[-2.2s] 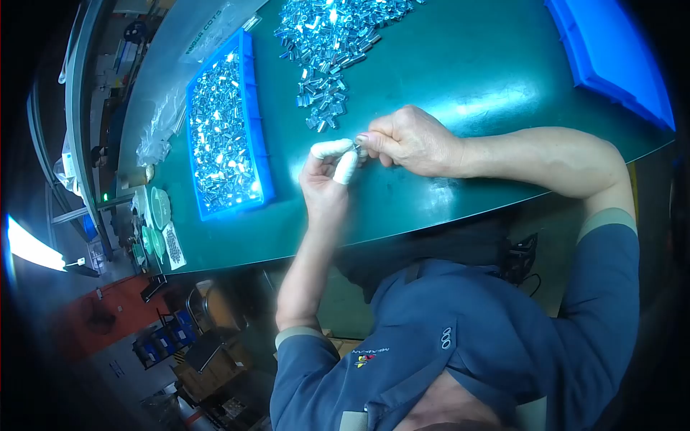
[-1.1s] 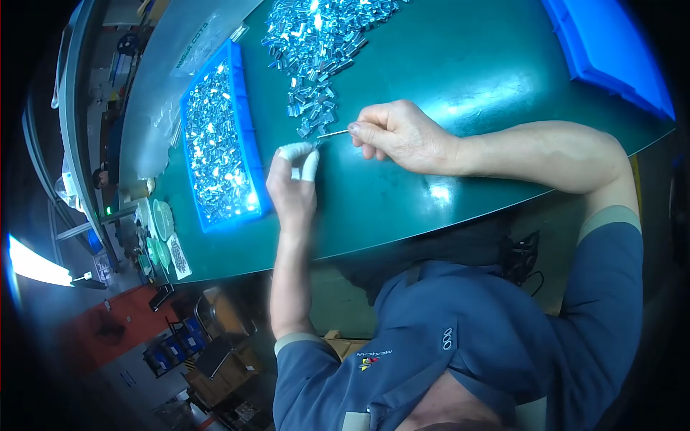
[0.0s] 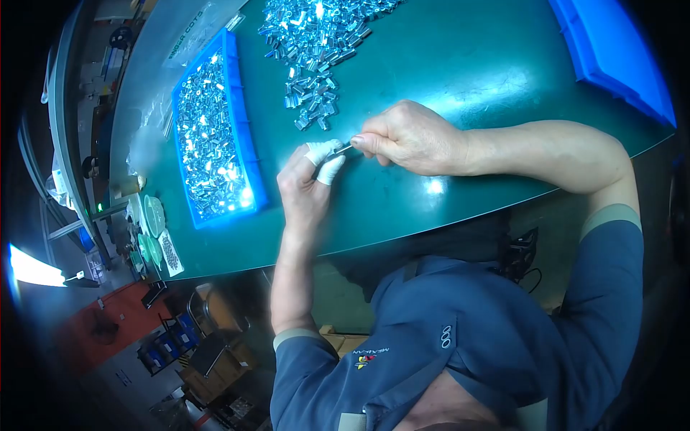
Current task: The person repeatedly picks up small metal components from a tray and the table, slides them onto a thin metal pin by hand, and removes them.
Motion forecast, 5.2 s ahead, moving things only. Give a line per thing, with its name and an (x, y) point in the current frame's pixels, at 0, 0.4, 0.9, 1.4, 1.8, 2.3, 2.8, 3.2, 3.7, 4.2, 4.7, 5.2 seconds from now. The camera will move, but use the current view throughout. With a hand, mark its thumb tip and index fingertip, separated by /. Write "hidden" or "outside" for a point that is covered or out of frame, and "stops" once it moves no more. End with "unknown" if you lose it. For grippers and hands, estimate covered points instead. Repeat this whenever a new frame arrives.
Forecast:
small shiny metal sleeve: hidden hidden hidden hidden hidden (302, 127) (320, 148) (324, 149) (342, 148) (352, 150) (353, 151) (307, 137)
left hand: (342, 158)/(336, 145) (341, 161)/(336, 149) (350, 156)/(343, 143) (356, 160)/(347, 147) (290, 163)/(283, 154) (304, 140)/(298, 122) (318, 156)/(311, 144) (322, 156)/(316, 144) (337, 160)/(332, 149) (352, 161)/(346, 151) (351, 160)/(344, 150) (304, 145)/(295, 136)
right hand: (355, 141)/(376, 156) (354, 146)/(383, 162) (352, 148)/(373, 150) (355, 147)/(374, 154) (356, 127)/(380, 156) (353, 131)/(375, 154) (354, 138)/(372, 148) (358, 149)/(372, 149) (358, 141)/(380, 148) (358, 150)/(381, 153) (361, 153)/(368, 148) (353, 124)/(376, 153)

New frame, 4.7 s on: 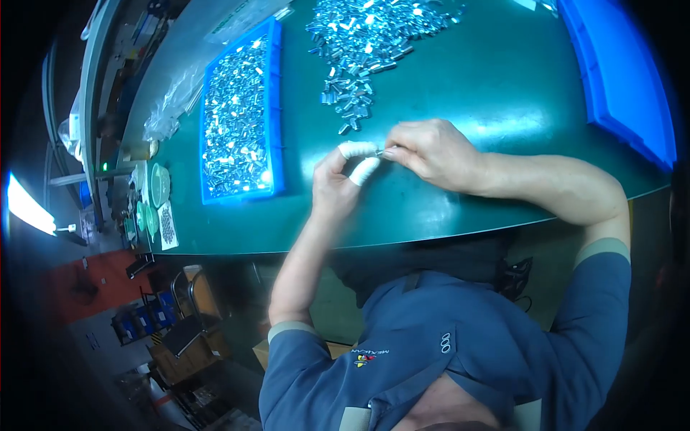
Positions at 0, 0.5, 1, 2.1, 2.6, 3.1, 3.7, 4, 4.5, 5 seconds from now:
thin metal pin: (386, 152) (372, 140) (372, 141) (378, 140) (371, 135) (375, 114) (376, 121) (374, 134) (378, 130) (376, 125)
small shiny metal sleeve: (379, 153) (341, 131) hidden hidden hidden hidden hidden hidden hidden hidden
small shiny metal sleeve: hidden hidden hidden hidden hidden (339, 112) (361, 125) (362, 136) (369, 137) (359, 131)
left hand: (376, 161)/(371, 150) (336, 138)/(330, 129) (248, 109)/(239, 100) (373, 146)/(366, 136) (268, 126)/(263, 120) (335, 119)/(330, 109) (354, 133)/(351, 120) (367, 144)/(365, 130) (365, 143)/(364, 129) (360, 138)/(355, 126)
right hand: (389, 155)/(396, 152) (388, 127)/(402, 158) (386, 130)/(401, 157) (383, 139)/(397, 153) (388, 124)/(400, 153) (393, 113)/(400, 131) (392, 119)/(390, 127) (390, 134)/(394, 144) (386, 128)/(392, 131) (388, 111)/(402, 143)

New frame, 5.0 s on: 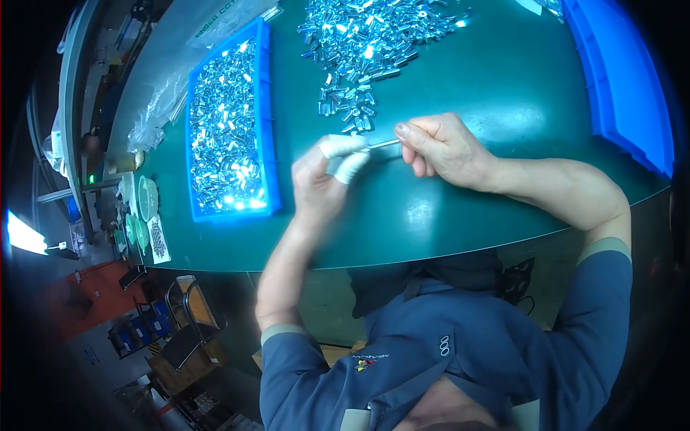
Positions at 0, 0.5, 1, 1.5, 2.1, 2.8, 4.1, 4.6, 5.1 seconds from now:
thin metal pin: (384, 143) (379, 140) (374, 138) (375, 145) (381, 150) (381, 155) (380, 147) (374, 131) (380, 144)
small shiny metal sleeve: hidden hidden (328, 137) (349, 146) (358, 152) (363, 160) hidden hidden hidden
small shiny metal sleeve: hidden hidden hidden hidden hidden hidden hidden (337, 130) (363, 147)
left hand: (365, 156)/(360, 144) (297, 118)/(300, 99) (324, 146)/(320, 133) (348, 153)/(343, 143) (358, 159)/(350, 150) (366, 169)/(362, 154) (329, 129)/(323, 107) (329, 140)/(326, 127) (360, 154)/(359, 141)
right hand: (397, 128)/(411, 162) (398, 126)/(408, 158) (393, 140)/(402, 158) (394, 146)/(404, 155) (399, 154)/(404, 154) (397, 153)/(403, 157) (398, 137)/(409, 165) (397, 135)/(399, 150) (397, 145)/(403, 155)

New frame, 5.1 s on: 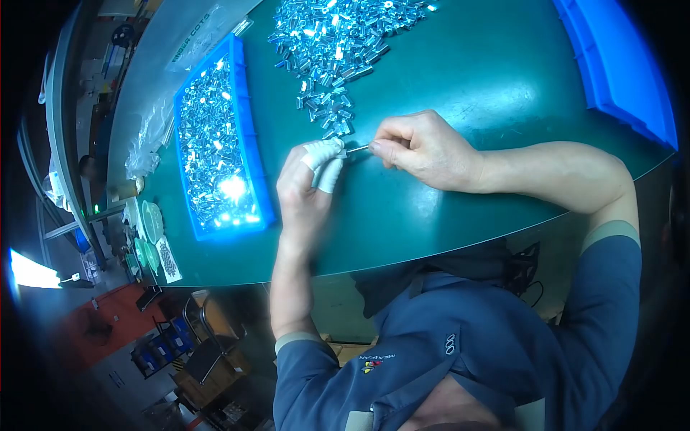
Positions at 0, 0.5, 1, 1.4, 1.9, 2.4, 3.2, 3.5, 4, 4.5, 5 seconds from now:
small shiny metal sleeve: (342, 153) (345, 158) (350, 163) (357, 158) (356, 157) hidden hidden hidden hidden hidden hidden
small shiny metal sleeve: hidden hidden hidden hidden hidden hidden (329, 144) (342, 149) (358, 154) (358, 152) hidden
left hand: (340, 160)/(336, 148) (348, 166)/(339, 153) (357, 172)/(349, 159) (358, 165)/(348, 155) (361, 167)/(352, 156) (239, 116)/(229, 99) (323, 153)/(318, 141) (341, 157)/(337, 145) (360, 162)/(350, 151) (363, 159)/(358, 147) (216, 121)/(207, 114)
right hand: (374, 148)/(384, 156) (370, 150)/(387, 171) (368, 153)/(392, 177) (368, 149)/(379, 160) (369, 144)/(391, 170) (372, 131)/(391, 159) (370, 142)/(384, 151) (372, 144)/(386, 155) (372, 150)/(386, 160) (369, 146)/(385, 164) (374, 129)/(395, 160)

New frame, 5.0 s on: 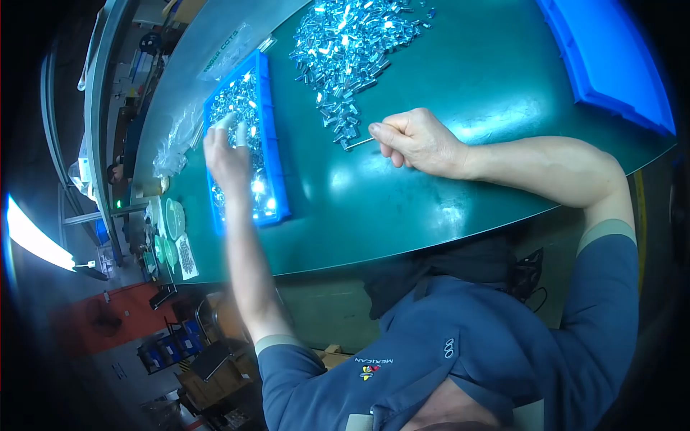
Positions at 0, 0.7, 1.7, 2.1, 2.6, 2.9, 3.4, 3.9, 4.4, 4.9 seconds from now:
thin metal pin: (360, 142) (357, 136) (364, 149) (372, 154) (370, 148) (370, 155) (359, 144) (358, 144) (357, 137) (362, 146)
small shiny metal sleeve: hidden (343, 142) (354, 154) (370, 159) (362, 154) (365, 156) hidden hidden hidden hidden
small shiny metal sleeve: hidden hidden hidden hidden hidden hidden hidden (325, 121) (332, 139) (348, 149)
left hand: (243, 123)/(235, 117) (344, 151)/(336, 139) (355, 159)/(349, 148) (371, 168)/(366, 156) (363, 161)/(357, 148) (369, 162)/(362, 152) (284, 144)/(277, 136) (327, 131)/(319, 117) (328, 148)/(323, 138) (345, 157)/(343, 147)
right hand: (371, 128)/(391, 156) (373, 136)/(387, 152) (375, 146)/(386, 151) (373, 151)/(389, 168) (371, 147)/(380, 154) (374, 149)/(389, 160) (374, 128)/(388, 152) (373, 130)/(387, 153) (374, 131)/(382, 146) (375, 142)/(385, 155)

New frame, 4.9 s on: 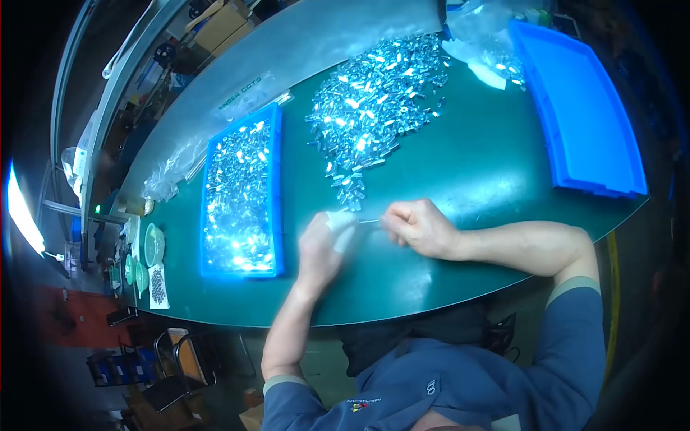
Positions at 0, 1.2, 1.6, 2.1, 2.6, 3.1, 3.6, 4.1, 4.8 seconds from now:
thin metal pin: (369, 221) (373, 226) (371, 228) (368, 233) (378, 241) (377, 239) (373, 246) (373, 229) (371, 226)
small shiny metal sleeve: (356, 222) (360, 230) (364, 231) (355, 234) (363, 247) (361, 244) (366, 251) (362, 235) hidden
left hand: (351, 228)/(352, 219) (361, 234)/(358, 224) (360, 235)/(362, 230) (358, 240)/(356, 228) (372, 252)/(361, 244) (369, 249)/(353, 248) (367, 257)/(368, 251) (369, 241)/(360, 228) (360, 237)/(359, 239)
right hand: (382, 220)/(388, 231) (382, 218)/(392, 238) (382, 225)/(384, 226) (382, 239)/(385, 235) (385, 243)/(382, 239) (387, 241)/(382, 236) (376, 249)/(380, 239) (378, 220)/(384, 232) (376, 214)/(389, 232)

